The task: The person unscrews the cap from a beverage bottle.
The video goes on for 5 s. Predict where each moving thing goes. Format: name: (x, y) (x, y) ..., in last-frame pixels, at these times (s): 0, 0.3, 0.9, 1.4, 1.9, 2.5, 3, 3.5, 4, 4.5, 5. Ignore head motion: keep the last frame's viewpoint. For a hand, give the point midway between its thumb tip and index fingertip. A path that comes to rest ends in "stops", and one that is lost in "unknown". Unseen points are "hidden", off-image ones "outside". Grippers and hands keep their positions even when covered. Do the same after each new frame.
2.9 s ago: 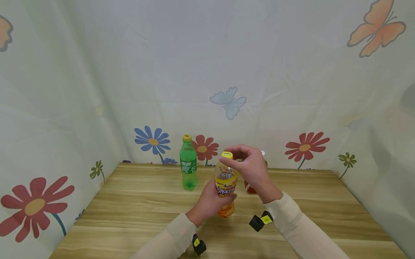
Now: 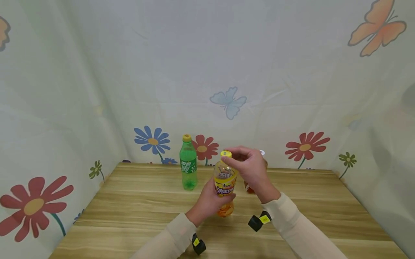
yellow-labeled iced tea bottle: (225, 186) (225, 186) (224, 185) (221, 182) (220, 181) (219, 177) (221, 174) (222, 171) stops
yellow bottle cap: (226, 154) (226, 154) (228, 153) (231, 155) (231, 159) (229, 170) (229, 180) (227, 191) (224, 196) (223, 202) (221, 207)
left hand: (234, 181) (234, 182) (232, 181) (230, 179) (228, 176) (229, 172) (228, 169) stops
right hand: (226, 154) (227, 153) (228, 152) (231, 155) (231, 159) (230, 169) (229, 179) (227, 189) (225, 194) (224, 199) (223, 205)

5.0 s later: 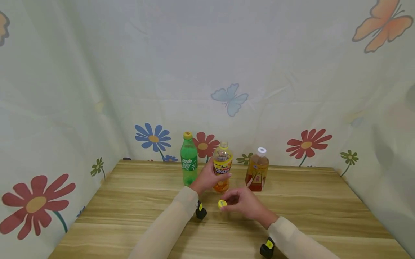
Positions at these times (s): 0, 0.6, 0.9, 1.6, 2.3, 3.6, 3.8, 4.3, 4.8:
left hand: (229, 163) (229, 161) (229, 160) (228, 160) (228, 162) (221, 165) (219, 167) (221, 175) (234, 177)
right hand: (224, 202) (222, 205) (222, 205) (223, 206) (223, 206) (226, 192) (227, 190) (238, 183) (251, 170)

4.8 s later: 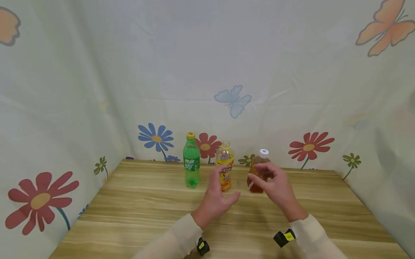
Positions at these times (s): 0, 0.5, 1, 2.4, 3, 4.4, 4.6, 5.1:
amber tea bottle: (260, 171) (260, 171) (260, 171) (260, 171) (260, 171) (257, 174) (255, 176) (246, 182)
white bottle cap: (264, 153) (264, 153) (264, 153) (264, 152) (264, 153) (261, 154) (259, 156) (251, 160)
left hand: (236, 177) (253, 177) (257, 171) (262, 166) (264, 167) (262, 172) (260, 173) (253, 178)
right hand: (253, 171) (264, 158) (267, 153) (264, 150) (264, 151) (260, 152) (258, 153) (249, 159)

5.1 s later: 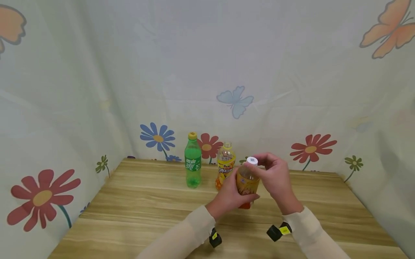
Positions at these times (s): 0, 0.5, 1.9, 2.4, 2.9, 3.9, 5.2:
amber tea bottle: (248, 183) (240, 189) (230, 196) stops
white bottle cap: (252, 161) (244, 167) (234, 173) stops
left hand: (254, 179) (247, 183) (240, 189) unknown
right hand: (251, 160) (242, 165) (232, 172) (232, 172) (231, 170) stops

